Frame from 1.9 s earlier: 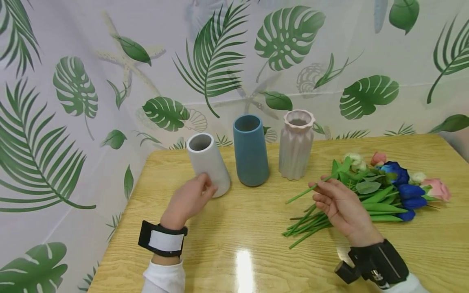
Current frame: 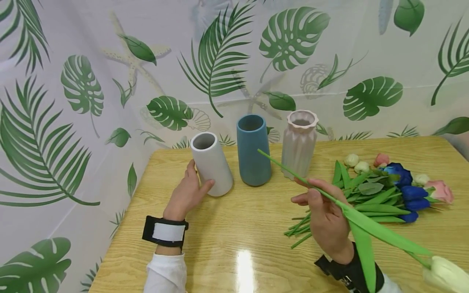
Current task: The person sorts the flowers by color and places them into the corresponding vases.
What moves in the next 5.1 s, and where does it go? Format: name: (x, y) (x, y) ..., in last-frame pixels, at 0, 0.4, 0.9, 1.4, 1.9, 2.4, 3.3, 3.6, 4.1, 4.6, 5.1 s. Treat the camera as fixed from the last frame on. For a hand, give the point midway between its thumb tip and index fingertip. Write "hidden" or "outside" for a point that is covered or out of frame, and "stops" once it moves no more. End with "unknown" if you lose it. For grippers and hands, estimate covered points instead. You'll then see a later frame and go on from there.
white tulip: (364, 221) (330, 226) (299, 203) (282, 170) (245, 132) (189, 141) stops
right hand: (310, 179) (286, 183) (254, 167) (242, 149) (225, 132) (220, 139) (264, 186) (294, 196) (304, 202) (306, 202) (307, 198)

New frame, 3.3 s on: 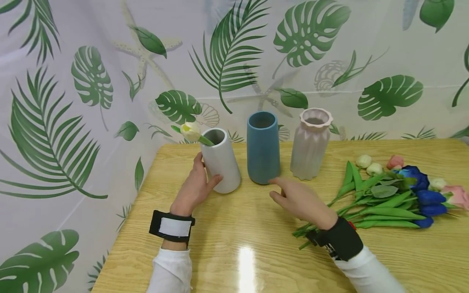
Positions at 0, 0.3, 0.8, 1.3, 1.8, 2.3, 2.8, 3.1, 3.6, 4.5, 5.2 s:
blue rose: (391, 186) (391, 186) (391, 186) (393, 185) (392, 184) (383, 178) (382, 177) (383, 180) (382, 178) (385, 173) (398, 178)
left hand: (221, 162) (222, 162) (221, 162) (221, 162) (222, 162) (222, 162) (221, 163) (220, 165) (221, 173) (243, 186) (259, 158)
right hand: (273, 185) (303, 196) (313, 202) (315, 203) (316, 199) (314, 172) (330, 168) (329, 167) (328, 168) (321, 169) (324, 165)

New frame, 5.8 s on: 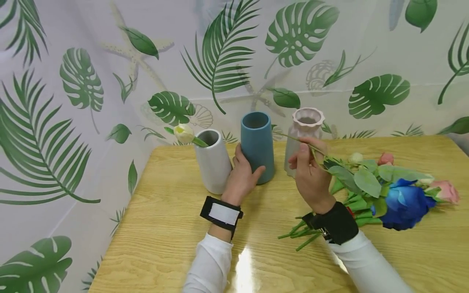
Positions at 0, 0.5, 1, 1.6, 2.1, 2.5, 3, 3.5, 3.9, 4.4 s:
blue rose: (364, 179) (343, 142) (265, 117) (244, 118) stops
white tulip: (346, 178) (346, 178) (346, 178) (346, 178) (346, 178) (346, 178) (346, 178) (346, 178) (345, 181) (329, 172)
right hand: (301, 141) (288, 123) (271, 134) (277, 142) (278, 168) (296, 185) (303, 202) (308, 210) (305, 209) (291, 176)

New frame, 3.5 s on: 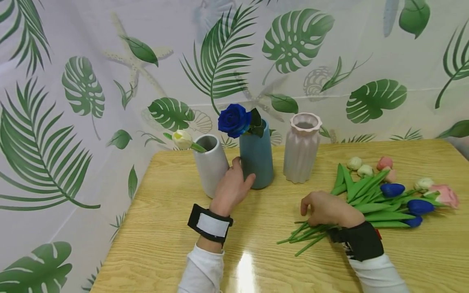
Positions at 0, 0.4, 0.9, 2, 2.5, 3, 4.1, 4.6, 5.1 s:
white tulip: (340, 185) (340, 185) (324, 177) (322, 174) (321, 175) (317, 176) (313, 172) (320, 168) (328, 161)
right hand: (307, 214) (304, 213) (289, 180) (305, 173) (302, 174) (301, 174) (294, 174) (295, 171) (292, 170)

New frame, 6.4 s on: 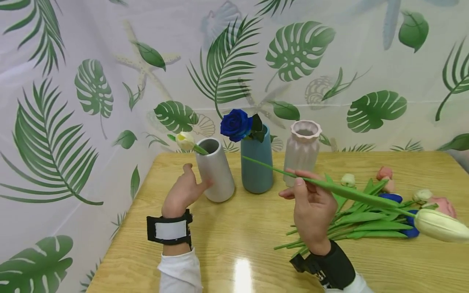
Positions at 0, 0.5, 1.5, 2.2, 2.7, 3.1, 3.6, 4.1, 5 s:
white tulip: (352, 194) (311, 178) (212, 137) (209, 139) stops
white tulip: hidden hidden hidden hidden hidden hidden (360, 210) (359, 209) (353, 192)
left hand: (212, 170) (217, 163) stops
right hand: (299, 173) (265, 159) (228, 152) (247, 185) (289, 197) (305, 206) (311, 211) (317, 218) (318, 173)

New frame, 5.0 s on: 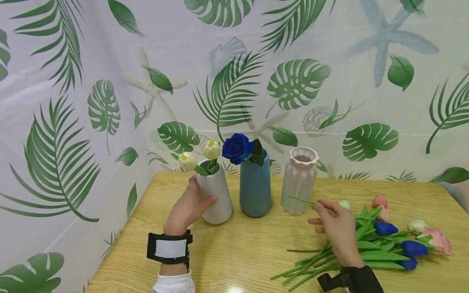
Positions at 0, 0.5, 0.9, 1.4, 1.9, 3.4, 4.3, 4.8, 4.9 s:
white tulip: (350, 216) (349, 215) (346, 213) (352, 207) (357, 202) (286, 169) (209, 162) stops
left hand: (215, 182) (215, 191) (221, 201) (226, 206) (225, 205) (217, 184) (225, 182) (219, 184) (219, 184)
right hand: (316, 196) (331, 202) (331, 197) (326, 196) (330, 195) (247, 170) (229, 174) (231, 177) (232, 179)

